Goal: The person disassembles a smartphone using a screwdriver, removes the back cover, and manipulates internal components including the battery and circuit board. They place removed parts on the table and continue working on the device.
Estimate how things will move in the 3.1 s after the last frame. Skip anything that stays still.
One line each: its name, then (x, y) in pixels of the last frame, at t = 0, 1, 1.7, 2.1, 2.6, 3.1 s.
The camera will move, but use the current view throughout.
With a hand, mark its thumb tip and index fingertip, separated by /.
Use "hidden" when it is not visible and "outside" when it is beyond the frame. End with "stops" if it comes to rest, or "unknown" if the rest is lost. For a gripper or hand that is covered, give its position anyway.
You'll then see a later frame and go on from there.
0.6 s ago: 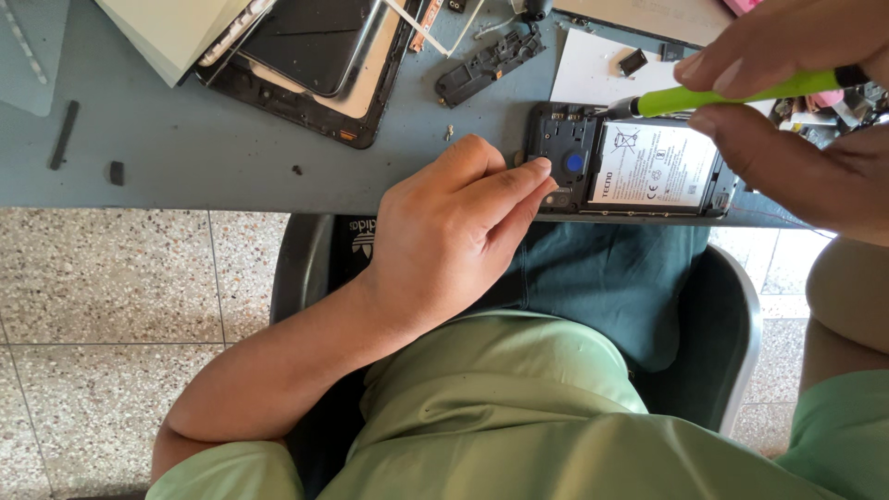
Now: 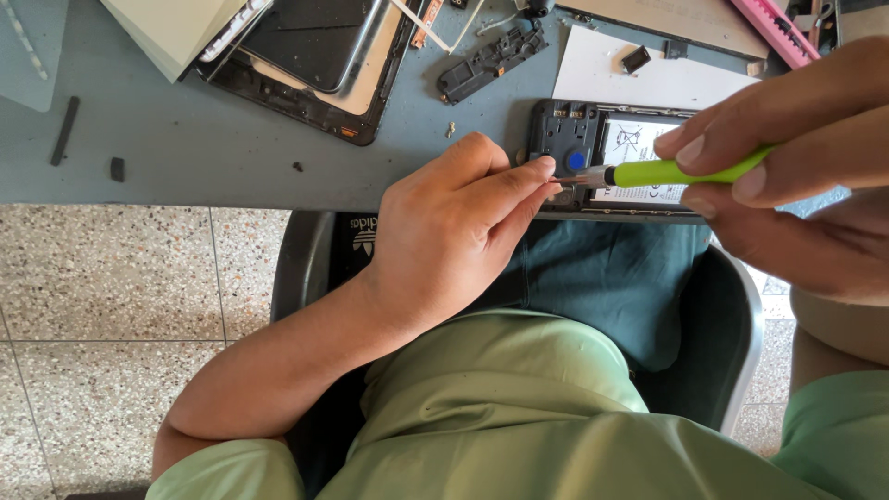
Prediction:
green precision screwdriver: (694, 171) (689, 178) (693, 174) (703, 183) (700, 189) (700, 194)
right hand: (695, 198)/(757, 175) (682, 199)/(738, 195) (685, 198)/(726, 192) (698, 214)/(749, 210) (686, 217)/(737, 209) (704, 227)/(748, 221)

